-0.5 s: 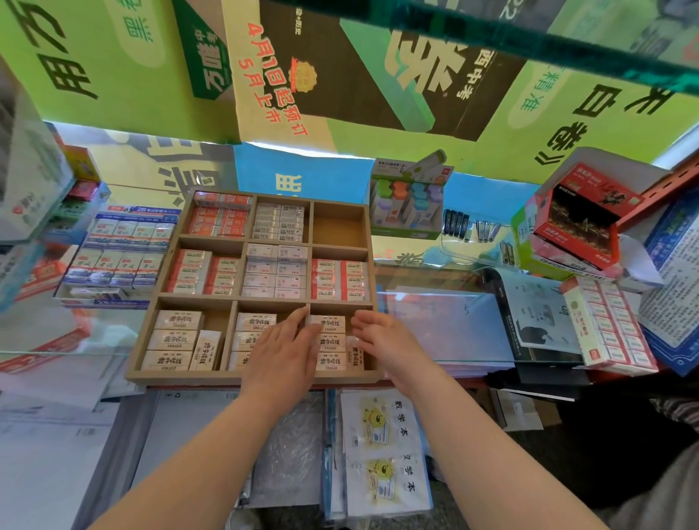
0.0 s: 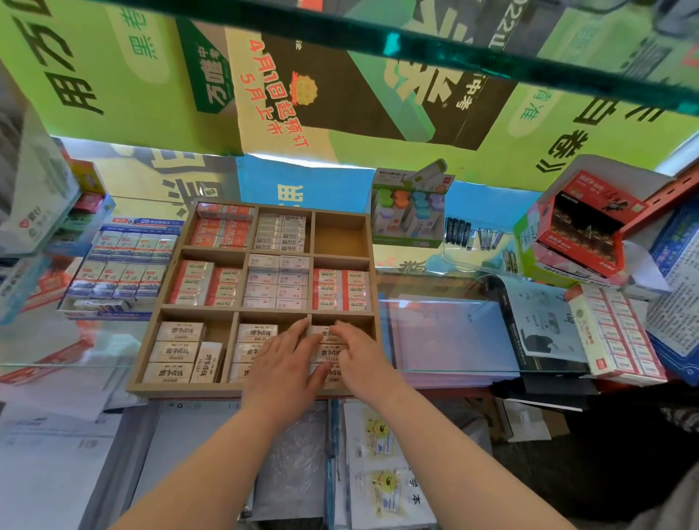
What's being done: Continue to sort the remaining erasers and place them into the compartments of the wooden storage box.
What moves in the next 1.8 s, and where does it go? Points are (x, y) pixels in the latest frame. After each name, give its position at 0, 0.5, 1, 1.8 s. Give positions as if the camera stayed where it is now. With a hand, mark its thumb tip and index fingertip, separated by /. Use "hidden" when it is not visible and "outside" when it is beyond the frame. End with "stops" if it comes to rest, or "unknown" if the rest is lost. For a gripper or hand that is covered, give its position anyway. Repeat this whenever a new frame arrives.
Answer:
left hand: (330, 355)/(320, 321) (274, 350)/(264, 321) (173, 369)/(160, 340) (182, 382)/(175, 328)
right hand: (338, 343)/(327, 317) (367, 341)/(364, 315) (346, 353)/(348, 344) (354, 376)/(360, 338)

